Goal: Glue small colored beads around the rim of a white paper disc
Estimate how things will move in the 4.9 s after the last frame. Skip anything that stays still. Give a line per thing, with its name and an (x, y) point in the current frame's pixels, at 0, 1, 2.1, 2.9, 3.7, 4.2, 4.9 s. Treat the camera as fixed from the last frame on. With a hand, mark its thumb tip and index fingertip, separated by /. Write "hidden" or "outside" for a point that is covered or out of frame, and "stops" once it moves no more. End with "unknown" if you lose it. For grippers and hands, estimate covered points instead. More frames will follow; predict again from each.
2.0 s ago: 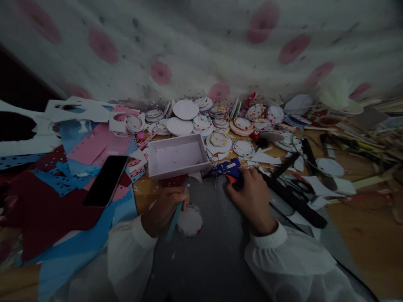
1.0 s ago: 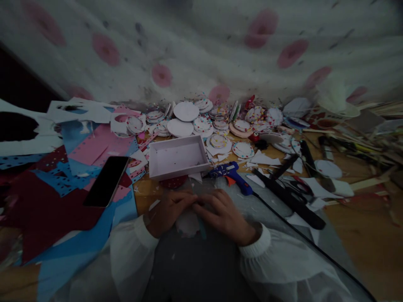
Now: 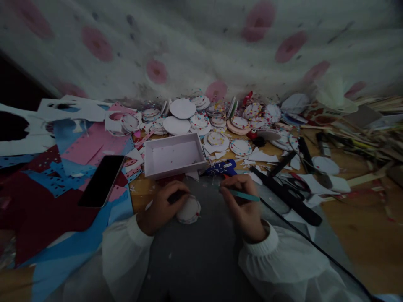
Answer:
teal tweezers: (239, 194) (226, 205) (228, 204) (243, 191) (190, 175) (186, 173) hidden
white paper disc with beaded rim: (188, 209) (189, 207) (189, 207) (181, 215) stops
shallow white bead box: (174, 156) (174, 156) (174, 156) (172, 158) (176, 164) stops
left hand: (188, 194)/(191, 193) (187, 191)/(190, 191) (186, 191)/(190, 191) (176, 187)/(176, 173) (180, 194)/(182, 185) stops
right hand: (223, 188)/(228, 185) (215, 200)/(217, 201) (216, 200)/(218, 198) (232, 184)/(238, 183) (184, 175)/(187, 173) (182, 171)/(183, 173) (183, 172)/(179, 175)

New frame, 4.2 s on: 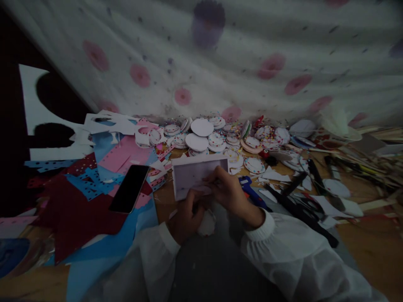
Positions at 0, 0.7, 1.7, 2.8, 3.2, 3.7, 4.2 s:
teal tweezers: (213, 185) hidden (250, 207) (256, 208) (245, 209) stops
left hand: (204, 204)/(205, 196) (202, 204)/(204, 195) (211, 202)/(211, 195) (211, 202)/(209, 197) (212, 204)/(213, 203) stops
right hand: (209, 183)/(212, 185) (207, 184)/(205, 186) (237, 203)/(251, 209) (240, 202)/(257, 209) (234, 209)/(246, 216) (234, 208)/(248, 213) (235, 207)/(250, 213)

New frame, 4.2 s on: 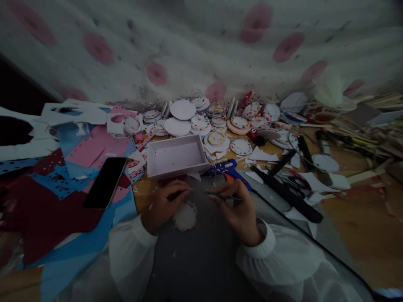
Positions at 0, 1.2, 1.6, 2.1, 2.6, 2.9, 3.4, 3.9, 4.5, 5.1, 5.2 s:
teal tweezers: (224, 196) (232, 194) (232, 194) (198, 202) (179, 205) (177, 208) (177, 209) (176, 209) (176, 209) hidden hidden
shallow white bead box: (177, 157) (177, 157) (177, 157) (177, 157) (177, 157) (177, 157) (177, 157) (177, 157) (170, 158) (167, 161) (167, 161)
left hand: (190, 191)/(193, 193) (185, 185)/(188, 184) (186, 187)/(184, 176) (192, 197)/(193, 210) (178, 187)/(180, 198) (178, 189)/(177, 200) stops
right hand: (211, 194)/(226, 199) (218, 190)/(233, 198) (218, 191)/(232, 198) (206, 208)/(208, 220) (214, 193)/(208, 193) (225, 178)/(233, 170) (240, 177)/(243, 169) (220, 179)/(208, 166) (207, 183)/(189, 168) (205, 179)/(188, 168) (205, 178)/(188, 168)

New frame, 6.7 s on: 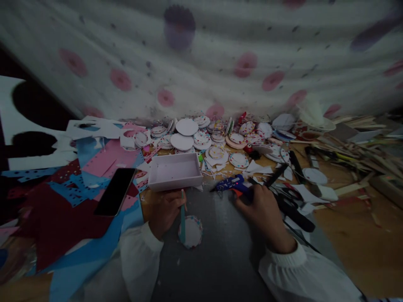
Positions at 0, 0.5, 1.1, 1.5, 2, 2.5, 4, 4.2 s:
blue hot glue gun: (235, 184) (227, 181) (225, 185) (224, 185) (224, 186) (224, 187) (232, 180) (232, 179)
teal tweezers: (183, 217) (187, 221) (189, 225) (189, 225) (189, 227) (189, 227) (190, 225) (190, 219)
left hand: (187, 200)/(184, 208) (189, 207)/(185, 215) (194, 211)/(183, 219) (194, 211)/(182, 219) (194, 212)/(183, 220) (195, 212)/(184, 220) (193, 209)/(186, 218) (189, 200)/(188, 211)
right hand: (237, 195)/(247, 190) (224, 194)/(234, 184) (225, 197)/(233, 187) (226, 198)/(232, 187) (226, 198)/(231, 187) (226, 198)/(231, 187) (232, 190)/(240, 182) (232, 189)/(241, 180)

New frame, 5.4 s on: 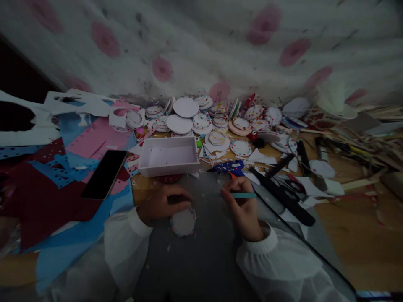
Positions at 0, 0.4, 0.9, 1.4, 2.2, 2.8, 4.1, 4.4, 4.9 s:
teal tweezers: (238, 195) (238, 198) (230, 197) (226, 197) (226, 196) (226, 195) (238, 192) (242, 190) (236, 193)
white paper disc with beaded rim: (183, 221) (188, 203) stops
left hand: (190, 203)/(193, 201) (188, 190)/(192, 189) (189, 189)/(194, 188) (189, 190)/(194, 190) (189, 190)/(194, 190) (189, 189)/(194, 190) (183, 182)/(188, 169) (180, 181)/(181, 165) (184, 185)/(183, 171)
right hand: (223, 189)/(232, 189) (222, 191)/(231, 191) (217, 192)/(224, 192) (215, 191)/(222, 192) (214, 192)/(220, 192) (214, 190)/(221, 191) (224, 183)/(230, 186) (229, 181)/(233, 185) (225, 186)/(228, 188)

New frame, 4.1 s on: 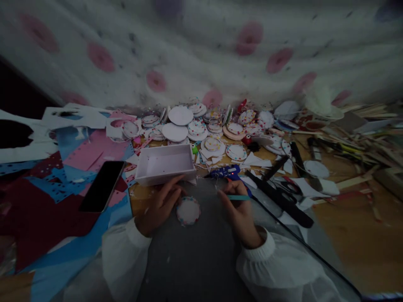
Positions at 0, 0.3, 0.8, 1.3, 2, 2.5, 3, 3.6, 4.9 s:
teal tweezers: (234, 197) (237, 196) (233, 198) (217, 200) (215, 202) (217, 202) (218, 206) (220, 202) (220, 201)
right hand: (220, 189)/(226, 192) (224, 188)/(229, 191) (221, 192)/(225, 194) (209, 199)/(207, 196) (210, 201)/(205, 197) (212, 202)/(205, 199) (214, 206)/(208, 204) (215, 202)/(210, 199) (216, 201)/(211, 199)

